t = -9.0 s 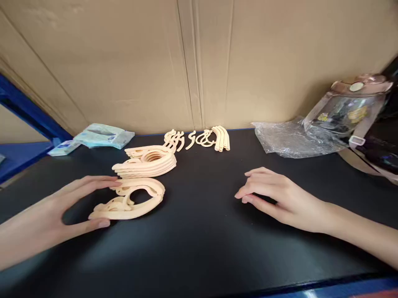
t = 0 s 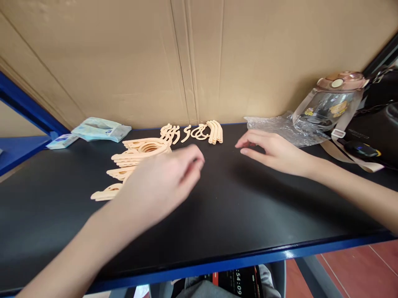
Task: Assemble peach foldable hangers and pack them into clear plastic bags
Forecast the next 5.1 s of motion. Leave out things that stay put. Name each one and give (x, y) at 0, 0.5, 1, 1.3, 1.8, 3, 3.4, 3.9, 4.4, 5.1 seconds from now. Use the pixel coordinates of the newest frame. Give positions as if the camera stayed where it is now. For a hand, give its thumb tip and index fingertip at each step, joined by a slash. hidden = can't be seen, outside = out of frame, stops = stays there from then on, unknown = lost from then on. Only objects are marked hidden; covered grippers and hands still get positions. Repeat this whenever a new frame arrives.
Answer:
peach hanger hook: (198, 132) (198, 132) (198, 132) (198, 132) (194, 131) (206, 181) (207, 183) (208, 190) (204, 181) (202, 179)
short notched peach hanger piece: (177, 135) (177, 135) (177, 135) (177, 135) (177, 135) (177, 135) (182, 140) (189, 148) (205, 165) (206, 173)
short notched peach hanger piece: (187, 133) (187, 133) (187, 133) (187, 133) (187, 133) (187, 133) (191, 141) (196, 151) (212, 165) (216, 171)
left hand: (196, 172)/(200, 177) (164, 87)/(167, 92) (198, 164)/(197, 170) (193, 169)/(192, 173) (196, 173)/(193, 178) (197, 177)/(203, 175) (196, 178)/(199, 177) (198, 180)/(199, 180) (193, 172)/(196, 174) (200, 174)/(204, 169)
right hand: (244, 151)/(239, 150) (229, 131)/(216, 128) (218, 134)/(214, 134) (198, 135)/(198, 133) (196, 131)/(198, 134) (209, 158)/(204, 161) (193, 141)/(174, 139) (210, 158)/(199, 159) (224, 178)/(212, 179) (222, 180)/(211, 179)

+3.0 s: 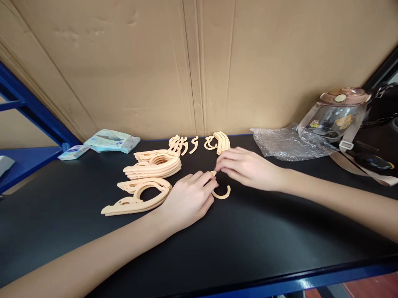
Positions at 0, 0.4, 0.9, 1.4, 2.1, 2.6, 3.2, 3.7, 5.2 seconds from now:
peach hanger hook: (220, 195) (220, 196) (223, 204) (217, 194) stops
short notched peach hanger piece: (185, 147) (191, 152) (200, 159) (218, 177) (219, 186) (223, 193) stops
short notched peach hanger piece: (194, 145) (199, 152) (206, 162) (224, 177) (229, 183) (230, 189) stops
long curved peach hanger arm: (224, 142) (224, 142) (224, 142) (224, 142) (224, 142) (224, 142) (224, 142) (225, 142) (233, 168)
long curved peach hanger arm: (228, 142) (228, 142) (228, 142) (228, 142) (228, 142) (228, 142) (228, 142) (228, 142) (246, 169)
left hand: (210, 190)/(215, 188) (209, 190)/(211, 190) (211, 193)/(212, 193) (205, 184)/(208, 186) (213, 186)/(216, 181) (214, 188)/(219, 186) (210, 189)/(222, 183) stops
right hand: (222, 170)/(216, 173) (202, 152)/(183, 150) (221, 170)/(209, 171) (239, 191)/(225, 192) (236, 193)/(224, 192) (237, 193)/(230, 199) (241, 179)/(230, 182) (222, 142)/(229, 136) (241, 176)/(247, 172)

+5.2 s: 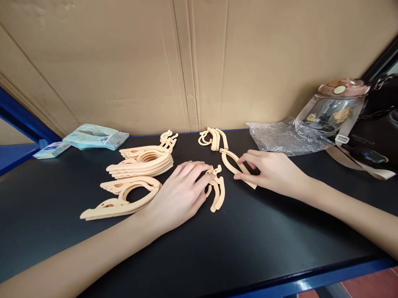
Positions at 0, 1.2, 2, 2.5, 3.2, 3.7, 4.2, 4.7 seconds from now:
peach hanger hook: (208, 191) (208, 191) (209, 191) (209, 192) (208, 206) (204, 181) stops
short notched peach hanger piece: (216, 193) (216, 193) (216, 193) (216, 193) (221, 198) (219, 197) (222, 198) (222, 198)
short notched peach hanger piece: (221, 190) (221, 190) (221, 190) (221, 190) (228, 196) (232, 201) (230, 189) (236, 197)
long curved peach hanger arm: (228, 165) (222, 165) (233, 165) (236, 166) (232, 163) stops
long curved peach hanger arm: (241, 166) (235, 157) (238, 162) (240, 163) (235, 159) stops
left hand: (204, 186)/(215, 179) (208, 188)/(217, 181) (207, 188)/(216, 185) (201, 181)/(210, 170) (202, 185)/(219, 176) (212, 188)/(217, 184) (234, 233)/(241, 214) (228, 220)/(235, 215)
right hand: (236, 174)/(242, 169) (234, 185)/(233, 180) (244, 170)/(235, 163) (248, 171)/(235, 162) (237, 184)/(220, 177) (239, 186)/(223, 188) (242, 168)/(233, 160) (236, 185)/(227, 184)

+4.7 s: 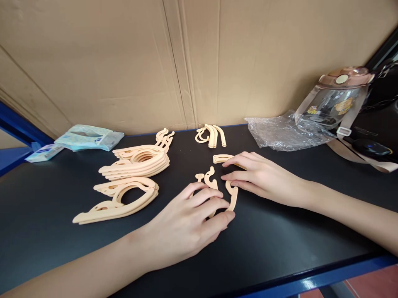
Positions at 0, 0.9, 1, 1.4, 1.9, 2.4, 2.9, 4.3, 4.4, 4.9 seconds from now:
peach hanger hook: (200, 179) (200, 200) (200, 200) (214, 201) (217, 174) (227, 190) (240, 151) (230, 161) (232, 155) (242, 154)
short notched peach hanger piece: (233, 196) (227, 206) (227, 208) (230, 215) stops
long curved peach hanger arm: (223, 161) (223, 161) (223, 161) (223, 161) (223, 161) (223, 161) (223, 161) (196, 186) (198, 187) (214, 198)
left hand: (225, 221)/(232, 215) (190, 191)/(187, 195) (189, 190)/(187, 195) (210, 190)/(207, 191) (208, 188)/(210, 174) (211, 193)/(220, 175) (215, 197)/(219, 179) (212, 188)/(211, 184) (213, 188)/(210, 188) (210, 205)/(226, 191)
right hand: (233, 183)/(224, 183) (235, 188)/(222, 183) (235, 188)/(222, 183) (232, 196)/(219, 175) (231, 183)/(226, 177) (234, 196)/(221, 204) (241, 161)/(235, 160) (232, 187)/(221, 176) (237, 169)/(226, 168) (238, 163)/(230, 154)

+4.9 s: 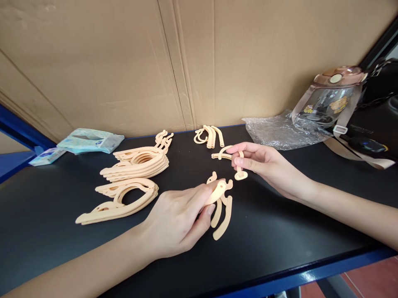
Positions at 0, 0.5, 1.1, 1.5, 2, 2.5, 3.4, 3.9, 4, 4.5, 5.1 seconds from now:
peach hanger hook: (236, 154) (234, 160) (237, 160) (239, 153) (230, 166) (230, 167) (235, 164) (236, 161) (225, 155) (197, 158) (203, 162)
long curved peach hanger arm: (211, 197) (216, 197) (216, 196) (214, 194) (218, 199) (218, 198) (220, 200) (215, 193) (208, 191) (182, 209) (180, 209)
long curved peach hanger arm: (227, 156) (227, 156) (227, 156) (227, 156) (227, 156) (227, 156) (227, 156) (227, 156) (227, 156) (233, 159) (230, 180)
left hand: (207, 203)/(222, 190) (215, 203)/(209, 213) (217, 201)/(217, 198) (214, 199)/(215, 196) (220, 206)/(217, 206) (219, 205)/(217, 204) (218, 206)/(225, 191) (212, 199)/(222, 183) (209, 196)/(217, 181) (207, 177)/(206, 184) (203, 170)/(215, 173)
right hand: (234, 162)/(226, 154) (233, 169)/(224, 157) (231, 173)/(227, 165) (234, 164)/(233, 158) (230, 175)/(223, 169) (229, 175)/(223, 170) (229, 176)/(227, 170) (231, 178)/(225, 156) (234, 171)/(229, 143) (238, 158)/(237, 163) (228, 180)/(249, 185)

